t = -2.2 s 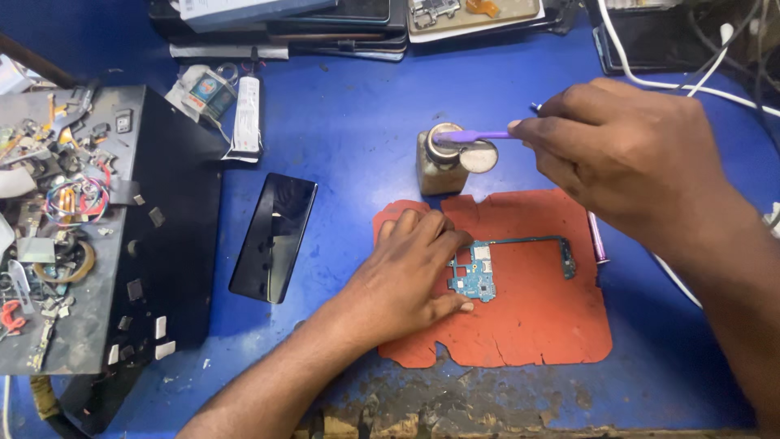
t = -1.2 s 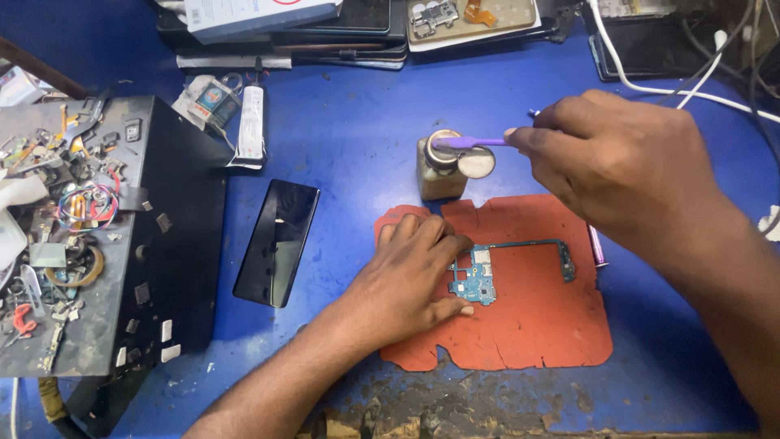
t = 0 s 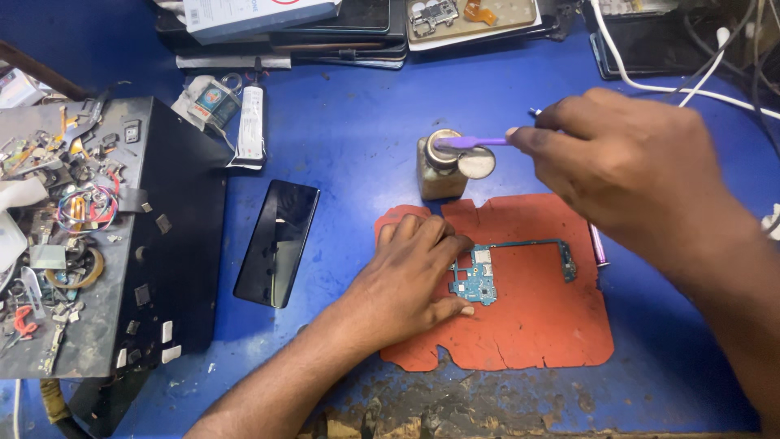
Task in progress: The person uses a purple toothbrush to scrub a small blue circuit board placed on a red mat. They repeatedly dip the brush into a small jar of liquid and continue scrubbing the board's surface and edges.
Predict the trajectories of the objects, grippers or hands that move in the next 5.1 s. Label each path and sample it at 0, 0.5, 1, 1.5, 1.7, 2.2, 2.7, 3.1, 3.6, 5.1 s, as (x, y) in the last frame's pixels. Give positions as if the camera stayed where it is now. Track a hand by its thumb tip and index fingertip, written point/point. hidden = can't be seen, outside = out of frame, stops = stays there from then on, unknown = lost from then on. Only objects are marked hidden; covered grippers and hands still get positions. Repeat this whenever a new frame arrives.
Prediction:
purple toothbrush: (491, 141) (492, 141) (491, 141) (490, 141) (492, 141) (495, 138) (492, 141) (498, 134) (498, 136) (517, 102)
left hand: (469, 319)/(467, 250) (469, 319)/(468, 250) (469, 319)/(468, 250) (469, 319)/(468, 250) (469, 319)/(468, 250) (470, 319)/(469, 250) (470, 319)/(469, 249) (469, 319)/(468, 249) (470, 319)/(469, 249) (448, 224)/(432, 165)
right hand: (534, 152)/(523, 140) (534, 151)/(525, 140) (533, 151)/(524, 141) (534, 152)/(523, 142) (536, 152)/(525, 141) (538, 149)/(528, 138) (540, 153)/(520, 136) (548, 130)/(532, 122) (535, 136)/(528, 128) (570, 108)/(559, 100)

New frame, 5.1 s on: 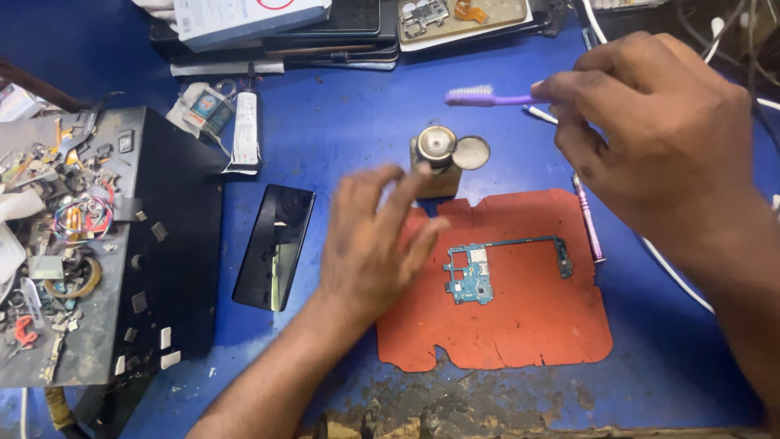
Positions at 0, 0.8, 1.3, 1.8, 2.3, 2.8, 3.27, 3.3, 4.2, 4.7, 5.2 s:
purple toothbrush: (508, 100) (512, 265) stops
left hand: (444, 223)/(426, 164) (425, 199)/(440, 145) (398, 199)/(438, 141) (397, 195)/(439, 143) (398, 190)/(440, 140) (394, 193)/(438, 142) stops
right hand: (562, 104)/(550, 97) (561, 277)/(544, 261) (546, 277)/(537, 261) stops

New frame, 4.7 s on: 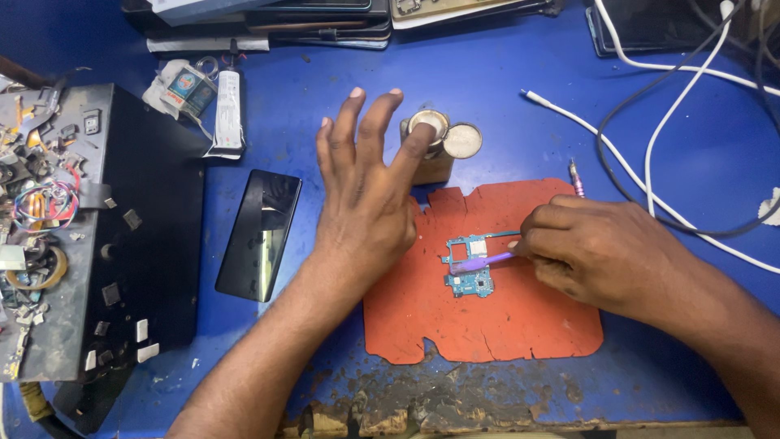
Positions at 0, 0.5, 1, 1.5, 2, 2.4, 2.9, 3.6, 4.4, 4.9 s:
purple toothbrush: (498, 257) (498, 257) (498, 257) (501, 257) (502, 257) (534, 129) (471, 121) (483, 109) (519, 269) (486, 285)
left hand: (388, 183)/(429, 129) (385, 186)/(428, 131) (385, 185)/(428, 131) (386, 191)/(427, 132) (380, 190)/(421, 118) (435, 231)/(431, 219) (468, 307)/(460, 240) stops
right hand: (534, 272)/(525, 251) (536, 271)/(525, 249) (535, 271)/(524, 250) (540, 270)/(528, 249) (543, 267)/(529, 244) (581, 143)/(572, 123) (523, 127)/(500, 115) (546, 127)/(523, 114) (555, 292)/(533, 271) (550, 310)/(531, 289)

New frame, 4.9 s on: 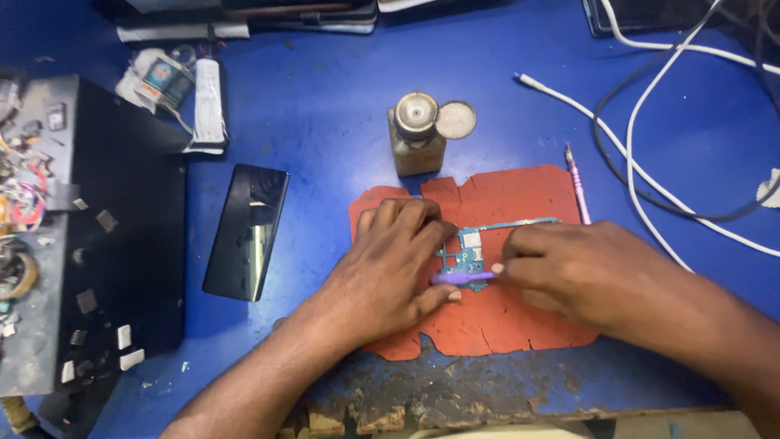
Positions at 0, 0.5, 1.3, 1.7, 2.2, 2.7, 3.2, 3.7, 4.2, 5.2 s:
purple toothbrush: (480, 276) (500, 262) (518, 256) (489, 250) (506, 243) (503, 246) (508, 218) (513, 223) (489, 234) (496, 251)
right hand: (546, 299)/(526, 279) (545, 283)/(527, 268) (551, 276)/(524, 255) (541, 269)/(524, 249) (538, 268)/(522, 248) (546, 264)/(526, 245) (550, 242)/(541, 223) (539, 245)/(534, 227) (535, 257)/(528, 239) (546, 267)/(531, 253)

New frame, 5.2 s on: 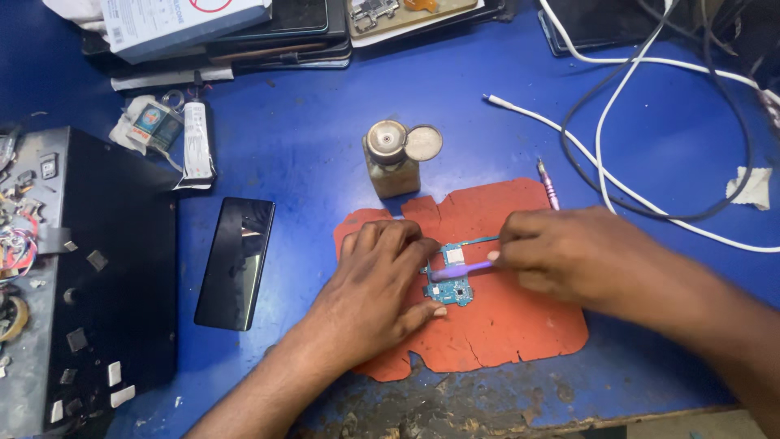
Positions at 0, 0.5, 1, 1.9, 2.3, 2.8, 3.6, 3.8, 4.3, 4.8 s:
purple toothbrush: (478, 266) (475, 277) (489, 284) (490, 286) (493, 277) (478, 286) (484, 275) (492, 273) (465, 282) (495, 268)
right hand: (527, 279)/(511, 265) (530, 292)/(515, 277) (524, 302)/(503, 292) (536, 304)/(517, 294) (526, 295)/(505, 281) (528, 297)/(498, 282) (525, 291)/(504, 277) (531, 291)/(501, 277) (520, 295)/(497, 278) (539, 286)/(514, 268)

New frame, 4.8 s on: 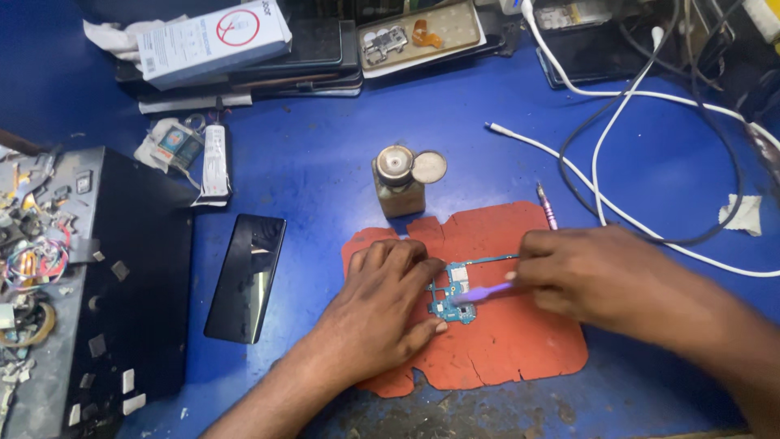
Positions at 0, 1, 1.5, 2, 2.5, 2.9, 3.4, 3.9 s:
purple toothbrush: (497, 288) (471, 310) (493, 302) (473, 312) (484, 308) (472, 312) (498, 298) (473, 303)
right hand: (540, 306)/(516, 288) (530, 325)/(506, 307) (530, 321)/(515, 309) (524, 328)/(504, 312) (528, 323)/(514, 315) (523, 325)/(501, 309) (533, 313)/(516, 302) (523, 319)/(500, 301)

